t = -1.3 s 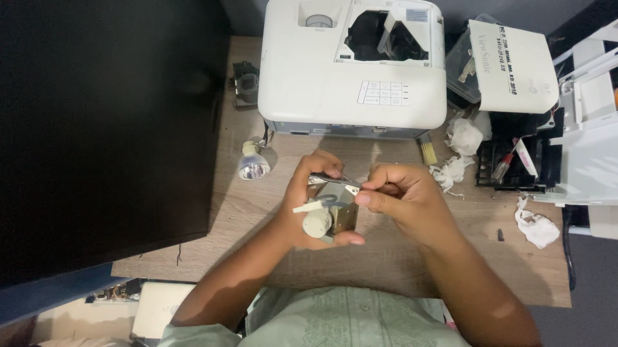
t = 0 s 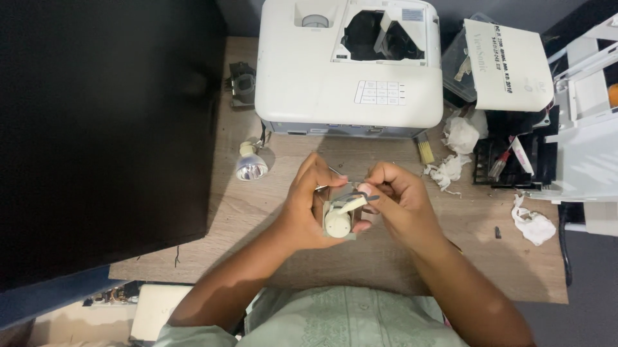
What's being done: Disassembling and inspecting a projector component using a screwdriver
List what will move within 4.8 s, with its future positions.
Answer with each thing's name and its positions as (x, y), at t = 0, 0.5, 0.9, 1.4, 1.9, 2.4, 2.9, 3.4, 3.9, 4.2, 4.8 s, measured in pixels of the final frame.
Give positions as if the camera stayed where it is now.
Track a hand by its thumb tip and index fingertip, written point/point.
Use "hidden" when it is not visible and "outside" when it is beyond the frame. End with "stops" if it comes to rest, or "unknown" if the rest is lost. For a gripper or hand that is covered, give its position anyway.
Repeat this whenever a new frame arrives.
projector lamp module with wire connector: (341, 211) (323, 191) (316, 197) (320, 204) (323, 205) (321, 207) (325, 199) (330, 211) (335, 217) stops
left hand: (367, 222)/(341, 182) (349, 201)/(336, 170) (350, 200)/(338, 182) (353, 203)/(343, 192) (355, 204)/(346, 191) (352, 204)/(345, 194) (356, 215)/(354, 195) (352, 222)/(361, 207) (345, 220)/(361, 216) (347, 219)/(363, 216) (353, 220)/(366, 213)
right hand: (363, 186)/(370, 193) (355, 186)/(353, 173) (351, 197)/(354, 193) (366, 196)/(357, 195) (362, 196)/(361, 196) (362, 194)/(360, 194) (364, 198)/(368, 205) (356, 211)/(347, 213) (358, 218)/(350, 220) (359, 217)/(354, 217) (368, 221)/(358, 218)

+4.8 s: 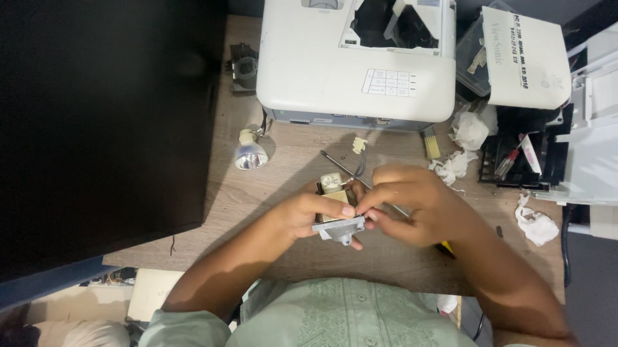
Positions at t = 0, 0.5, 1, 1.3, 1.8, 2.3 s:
projector lamp module with wire connector: (335, 209) (327, 184) (319, 145) (322, 148) (317, 146) (313, 148)
long screwdriver with yellow-black handle: (399, 209) (399, 209) (399, 209) (399, 209) (423, 214) (441, 223)
left hand: (351, 213)/(365, 206) (339, 186)/(354, 166) (336, 173)/(310, 117) (333, 168)/(315, 122) (339, 178)/(306, 124) (307, 165)/(313, 121)
right hand: (367, 216)/(358, 213) (381, 178)/(373, 162) (380, 167)/(377, 158) (399, 210)/(404, 191) (451, 241)/(453, 221) (479, 244)/(479, 230)

